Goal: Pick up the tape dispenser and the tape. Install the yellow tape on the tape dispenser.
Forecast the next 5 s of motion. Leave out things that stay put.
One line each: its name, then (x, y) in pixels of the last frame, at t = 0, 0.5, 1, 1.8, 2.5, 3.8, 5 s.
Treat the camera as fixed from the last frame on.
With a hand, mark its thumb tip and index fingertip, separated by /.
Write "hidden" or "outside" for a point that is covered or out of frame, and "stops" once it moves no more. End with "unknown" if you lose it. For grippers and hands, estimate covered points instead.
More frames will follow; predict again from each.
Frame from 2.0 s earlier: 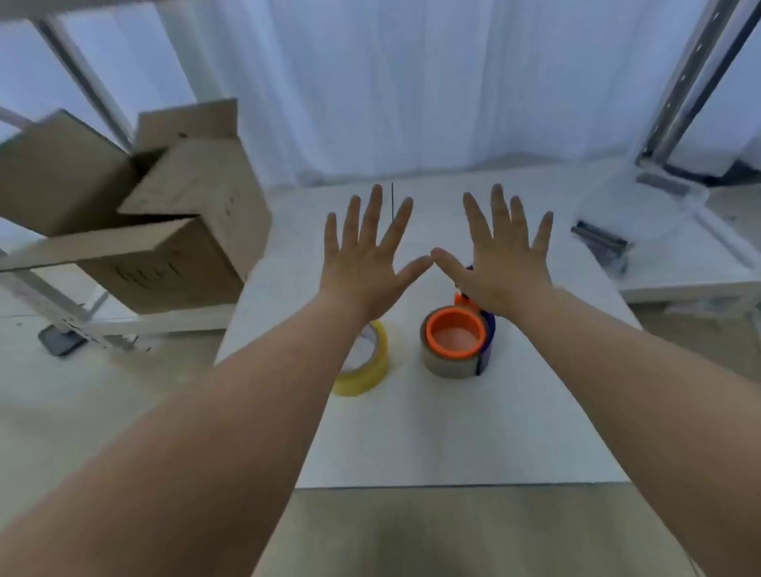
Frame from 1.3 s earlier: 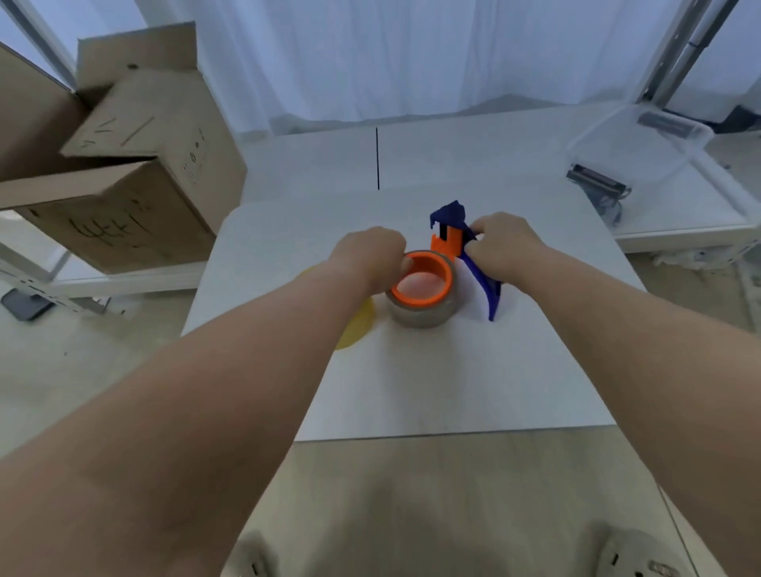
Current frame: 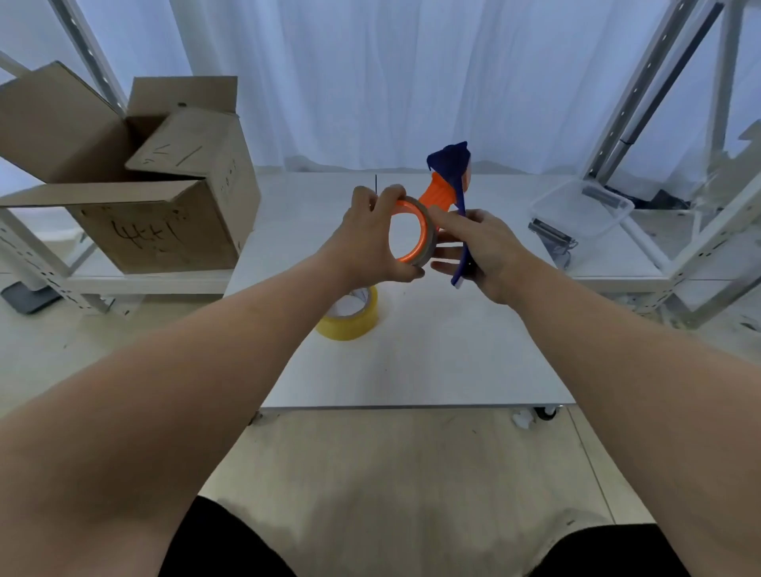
orange and blue tape dispenser: (442, 212) (480, 235) (484, 245) (447, 261) (409, 258) (455, 206) (455, 219)
yellow tape roll: (347, 312) (347, 312) (347, 312) (347, 312) (345, 306) (373, 266) (357, 271)
brown cardboard tape core: (409, 233) (390, 238) (399, 241) (406, 255) (385, 265) stops
left hand: (426, 274)/(405, 192) (400, 282)/(382, 207) (404, 271)/(382, 213) (410, 280)/(389, 239) (338, 302)/(318, 283) (369, 233)/(361, 228) (380, 176)/(368, 196)
right hand: (428, 210)/(440, 215) (466, 222)/(488, 237) (467, 233)/(491, 242) (446, 246)/(452, 261) (404, 245)/(421, 254) (435, 206)/(458, 211) (441, 236)/(468, 221)

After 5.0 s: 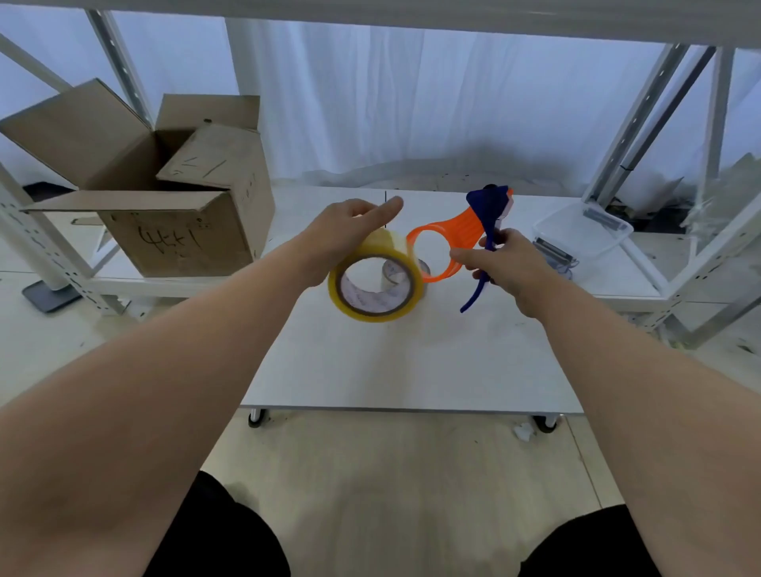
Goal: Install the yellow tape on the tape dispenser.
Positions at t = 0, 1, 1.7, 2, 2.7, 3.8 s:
orange and blue tape dispenser: (466, 236) (456, 231) (443, 230) (446, 233) (441, 226) (453, 229)
yellow tape roll: (376, 280) (409, 262) (395, 251) (395, 257) (397, 256) (416, 259)
left hand: (400, 196)/(386, 212) (409, 219)/(414, 215) (396, 206)/(389, 202) (400, 219)/(396, 211) (384, 208)/(394, 216) (389, 218)/(393, 214)
right hand: (452, 251)/(476, 238) (451, 225)/(445, 238) (439, 221)/(432, 220) (428, 251)/(431, 227) (424, 237)/(424, 209) (449, 225)/(444, 215)

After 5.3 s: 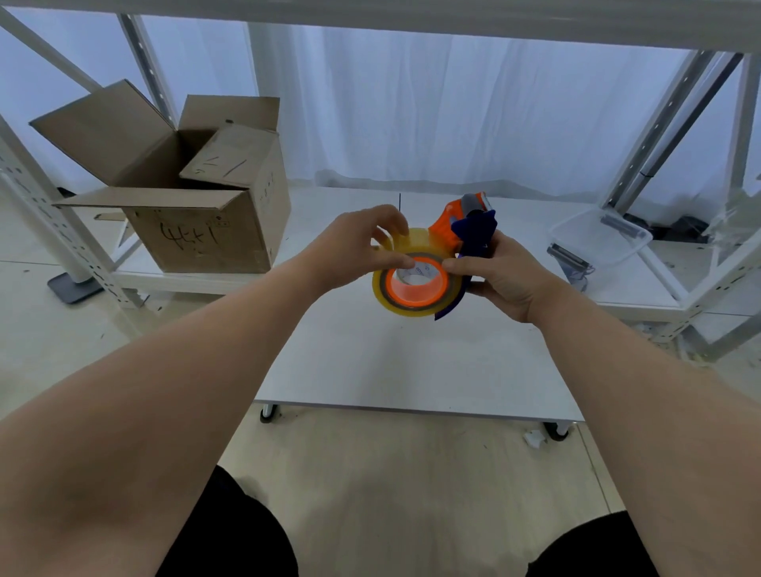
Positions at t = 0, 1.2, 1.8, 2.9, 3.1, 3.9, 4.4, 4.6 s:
orange and blue tape dispenser: (454, 247) (448, 238) (472, 199) (468, 216) (445, 227) (467, 215) (461, 210) (471, 209)
yellow tape roll: (416, 275) (410, 274) (416, 212) (421, 245) (409, 262) (417, 239) (413, 239) (421, 230)
left hand: (416, 256)/(408, 231) (397, 237)/(396, 245) (387, 162)/(409, 178) (419, 204)/(415, 207) (426, 214)/(419, 226) (395, 213)/(398, 209) (400, 199)/(397, 200) (412, 187)/(416, 197)
right hand: (443, 265)/(447, 232) (440, 258)/(438, 223) (465, 203)/(449, 184) (455, 226)/(454, 195) (430, 244)/(447, 201) (454, 224)/(455, 194) (449, 220)/(454, 185) (464, 206)/(461, 189)

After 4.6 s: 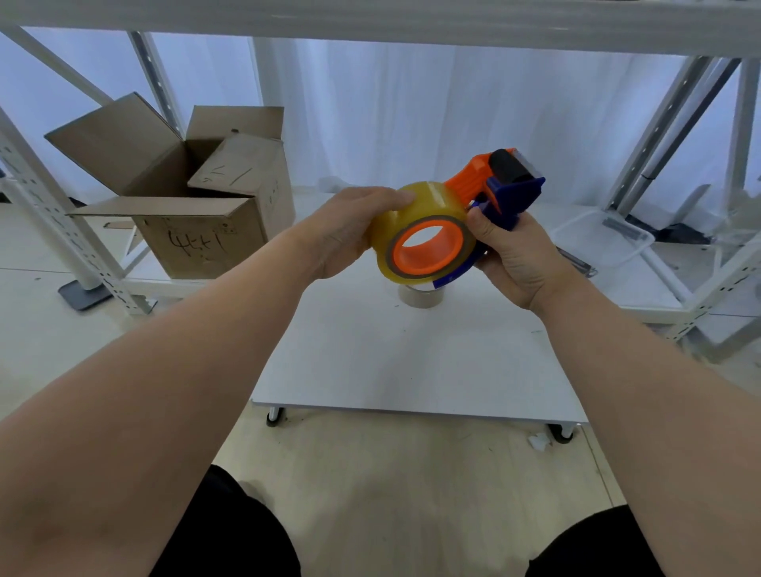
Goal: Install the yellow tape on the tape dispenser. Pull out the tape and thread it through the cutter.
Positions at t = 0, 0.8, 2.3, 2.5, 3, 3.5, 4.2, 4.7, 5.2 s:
orange and blue tape dispenser: (472, 214) (426, 247) (413, 267) (412, 270) (418, 277) (441, 273) (434, 270) (424, 248) (421, 224)
yellow tape roll: (423, 234) (399, 253) (388, 262) (389, 265) (401, 266) (407, 267) (405, 259) (402, 255) (399, 248)
left hand: (414, 193)/(418, 203) (402, 232)/(409, 233) (395, 233)/(399, 233) (400, 238)/(400, 236) (404, 244)/(409, 242) (409, 253)/(412, 255) (403, 247)/(408, 244) (400, 244)/(402, 240) (411, 240)/(405, 225)
right hand: (465, 211)/(462, 195) (437, 246)/(427, 231) (414, 250)/(412, 250) (424, 249)/(418, 254) (439, 246)/(429, 247) (440, 255)/(421, 246) (444, 248)/(424, 238) (420, 240)/(425, 240) (418, 239)/(421, 236)

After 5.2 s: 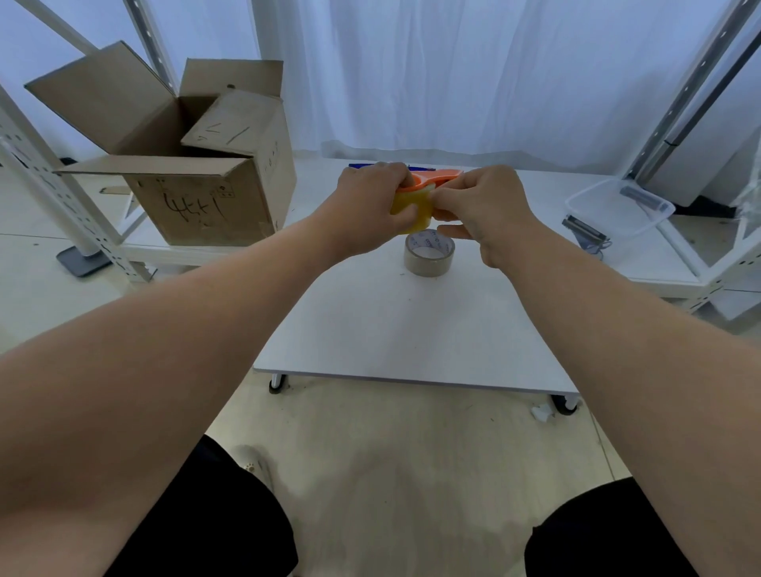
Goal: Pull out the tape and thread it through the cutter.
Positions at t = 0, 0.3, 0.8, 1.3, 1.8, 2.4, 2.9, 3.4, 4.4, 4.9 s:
orange and blue tape dispenser: (430, 182) (433, 189) (428, 197) (432, 208) (426, 253) (432, 266) (415, 324) (401, 310) (409, 294) (418, 305)
yellow tape roll: (407, 208) (414, 212) (399, 208) (401, 214) (393, 233) (392, 252) (386, 315) (376, 306) (391, 285) (389, 297)
left hand: (420, 199)/(414, 183) (426, 201)/(420, 188) (402, 193)/(399, 189) (406, 197)/(402, 193) (405, 210)/(406, 205) (422, 246)/(418, 212) (423, 301)/(414, 275) (408, 286)/(410, 274) (413, 285)/(408, 242) (413, 301)/(412, 254)
right hand: (427, 198)/(430, 196) (428, 194)/(435, 199) (417, 187)/(423, 201) (423, 206)/(425, 211) (438, 218)/(443, 230) (450, 221)/(450, 232) (415, 271)/(415, 278) (419, 248)/(420, 255) (407, 253)/(413, 258) (429, 258)/(428, 261)

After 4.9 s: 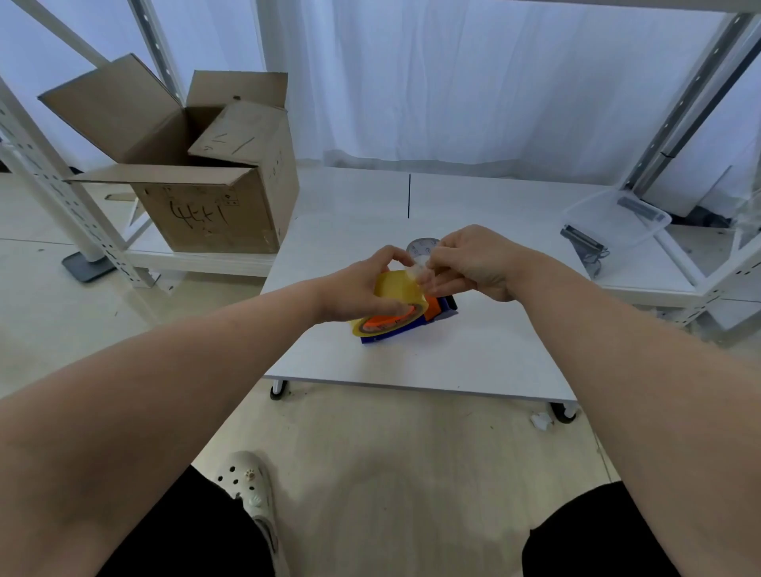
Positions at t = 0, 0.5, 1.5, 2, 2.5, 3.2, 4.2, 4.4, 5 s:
orange and blue tape dispenser: (419, 313) (411, 320) (428, 267) (434, 231) (422, 260) (425, 263) stops
yellow tape roll: (390, 305) (381, 308) (391, 265) (395, 267) (393, 295) (407, 292) stops
left hand: (414, 309)/(413, 263) (394, 281)/(404, 262) (375, 214)/(376, 217) (392, 205)/(393, 207) (386, 250)/(393, 251) (387, 255)/(379, 239) (407, 234)/(401, 238) (406, 229)/(403, 234) (398, 224)/(396, 233)
right hand: (430, 267)/(428, 270) (405, 269)/(406, 273) (415, 274)/(426, 283) (409, 256)/(418, 214) (408, 298)/(402, 227) (416, 293)/(420, 237) (423, 289)/(427, 230) (423, 289)/(427, 229) (416, 292)/(424, 235)

